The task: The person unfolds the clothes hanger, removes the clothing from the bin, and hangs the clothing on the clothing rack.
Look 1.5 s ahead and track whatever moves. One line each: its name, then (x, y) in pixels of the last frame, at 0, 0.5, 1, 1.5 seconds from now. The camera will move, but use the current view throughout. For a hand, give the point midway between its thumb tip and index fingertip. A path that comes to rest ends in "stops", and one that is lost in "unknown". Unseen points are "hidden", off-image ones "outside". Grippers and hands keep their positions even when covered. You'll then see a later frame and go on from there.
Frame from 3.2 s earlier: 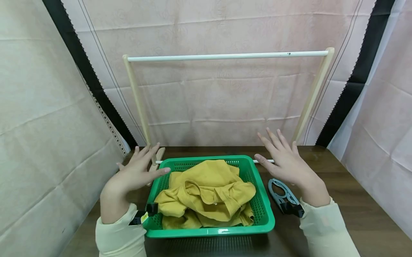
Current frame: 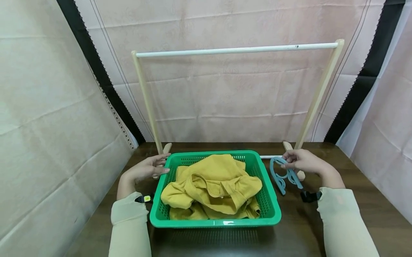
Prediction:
light blue folding clothes hanger: (284, 173) (283, 157) (280, 151) (277, 149)
right hand: (281, 164) (283, 149) (284, 143) (281, 142)

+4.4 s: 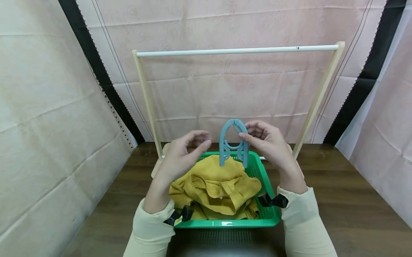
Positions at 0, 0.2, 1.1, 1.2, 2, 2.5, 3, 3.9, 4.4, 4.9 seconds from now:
light blue folding clothes hanger: (234, 142) (230, 144) (222, 144) (221, 143) (222, 142) (222, 141) (220, 148) (221, 155) (221, 157) (220, 152)
left hand: (209, 139) (218, 143) (211, 146) (210, 146) (208, 146) (208, 147) (203, 139) (205, 139) (205, 143) (200, 141)
right hand: (240, 133) (236, 134) (230, 145) (230, 144) (234, 141) (234, 143) (236, 148) (236, 130) (238, 132) (245, 128)

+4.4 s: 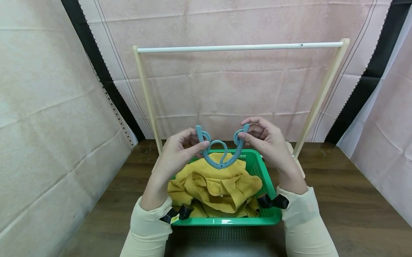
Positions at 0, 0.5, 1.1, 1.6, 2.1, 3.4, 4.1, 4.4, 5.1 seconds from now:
light blue folding clothes hanger: (222, 155) (222, 151) (218, 151) (218, 151) (218, 151) (226, 137) (226, 134) (229, 138) (228, 139)
left hand: (207, 142) (201, 139) (198, 138) (195, 137) (193, 137) (195, 145) (200, 150) (203, 153) (202, 153)
right hand: (240, 131) (247, 126) (250, 132) (248, 151) (244, 155) (254, 143) (247, 145) (240, 148) (237, 150)

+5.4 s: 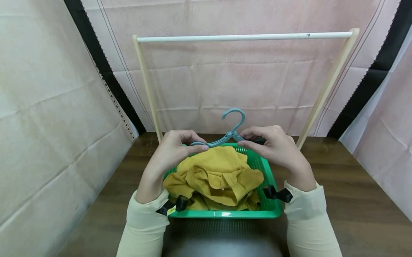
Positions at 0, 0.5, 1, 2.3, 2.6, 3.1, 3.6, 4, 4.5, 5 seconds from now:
light blue folding clothes hanger: (232, 133) (232, 134) (231, 134) (235, 130) (237, 129) (237, 131) (229, 144) (229, 147) (229, 146) (233, 143)
left hand: (204, 147) (202, 146) (197, 143) (187, 132) (185, 132) (188, 135) (206, 148) (208, 156) stops
right hand: (238, 144) (237, 144) (236, 144) (240, 141) (242, 139) (241, 142) (235, 152) (234, 157) (234, 154) (239, 149)

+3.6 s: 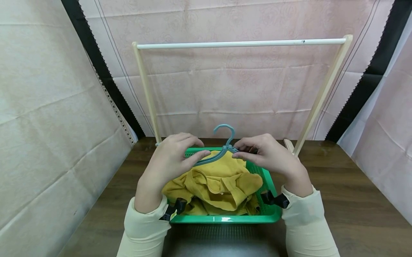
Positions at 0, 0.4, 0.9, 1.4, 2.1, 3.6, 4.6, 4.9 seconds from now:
light blue folding clothes hanger: (228, 148) (227, 151) (227, 150) (232, 146) (233, 142) (223, 137) stops
left hand: (204, 152) (207, 159) (206, 161) (205, 160) (202, 161) (196, 159) stops
right hand: (233, 156) (233, 160) (233, 158) (237, 153) (239, 148) (248, 146) (251, 142) (252, 142)

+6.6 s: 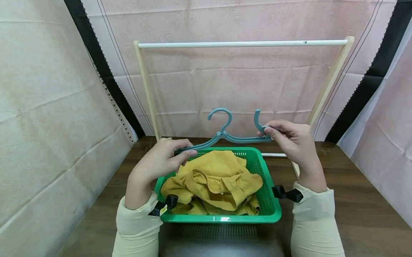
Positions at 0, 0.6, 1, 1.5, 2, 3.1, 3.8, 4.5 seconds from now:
light blue folding clothes hanger: (221, 133) (219, 131) (217, 131) (223, 139) (229, 142) (222, 132) (232, 138) (236, 144)
left hand: (194, 156) (192, 155) (191, 154) (196, 158) (200, 158) (195, 151) (204, 156) (207, 162)
right hand: (263, 131) (274, 128) (276, 129) (270, 134) (254, 131) (261, 133) (248, 142) (237, 149)

